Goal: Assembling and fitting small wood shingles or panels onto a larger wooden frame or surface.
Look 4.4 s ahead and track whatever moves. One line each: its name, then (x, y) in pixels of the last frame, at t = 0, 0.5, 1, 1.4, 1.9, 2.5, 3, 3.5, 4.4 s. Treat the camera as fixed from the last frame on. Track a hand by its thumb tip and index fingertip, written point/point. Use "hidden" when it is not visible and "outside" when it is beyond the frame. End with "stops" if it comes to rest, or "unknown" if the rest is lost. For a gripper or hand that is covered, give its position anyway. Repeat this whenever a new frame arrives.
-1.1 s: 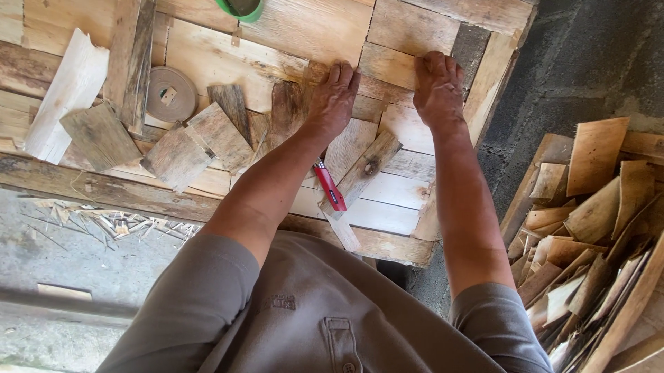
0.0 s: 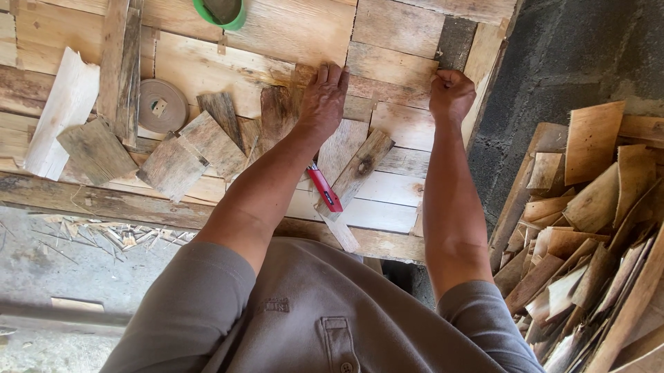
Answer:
light tan rectangular wood veneer strip: (391, 67) (392, 67) (392, 67) (390, 68) (391, 74) (390, 71) (394, 71) (421, 82) (402, 81)
left hand: (333, 94)/(344, 66) (327, 93)/(344, 66) (329, 98)/(344, 67) (344, 81)/(345, 73) (359, 90)/(380, 58) (357, 85)/(381, 58) (359, 95)/(360, 74) (376, 81)/(366, 54) (357, 90)/(356, 90)
right hand: (435, 77)/(438, 75) (435, 75)/(438, 75) (432, 77)/(437, 77) (435, 86)/(446, 60) (429, 86)/(439, 49) (431, 86)/(441, 52) (434, 83)/(439, 65) (468, 72)/(468, 62) (437, 93)/(441, 88)

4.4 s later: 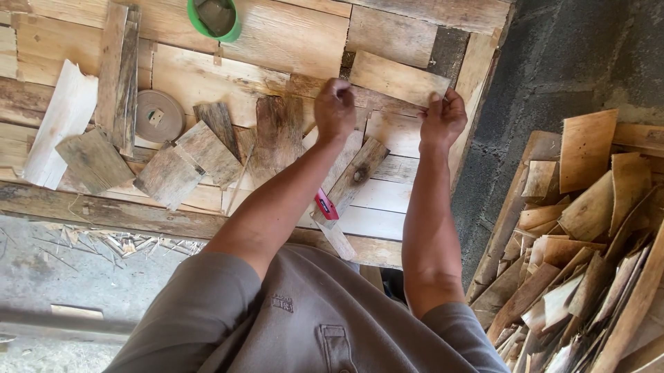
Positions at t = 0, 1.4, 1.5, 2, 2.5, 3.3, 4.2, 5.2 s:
light tan rectangular wood veneer strip: (399, 80) (386, 74) (388, 75) (386, 74) (387, 76) (386, 74) (384, 72) (380, 73)
left hand: (355, 89)/(353, 89) (327, 96)/(340, 74) (327, 96)/(339, 74) (324, 95)/(340, 73) (342, 83)/(340, 91) (365, 90)/(385, 64) (359, 86)/(381, 62) (359, 89)/(388, 68)
right hand: (435, 91)/(438, 87) (422, 85)/(430, 81) (422, 84)/(430, 81) (423, 83)/(431, 82) (422, 89)/(433, 71) (419, 85)/(431, 54) (418, 86)/(436, 62) (422, 88)/(427, 58)

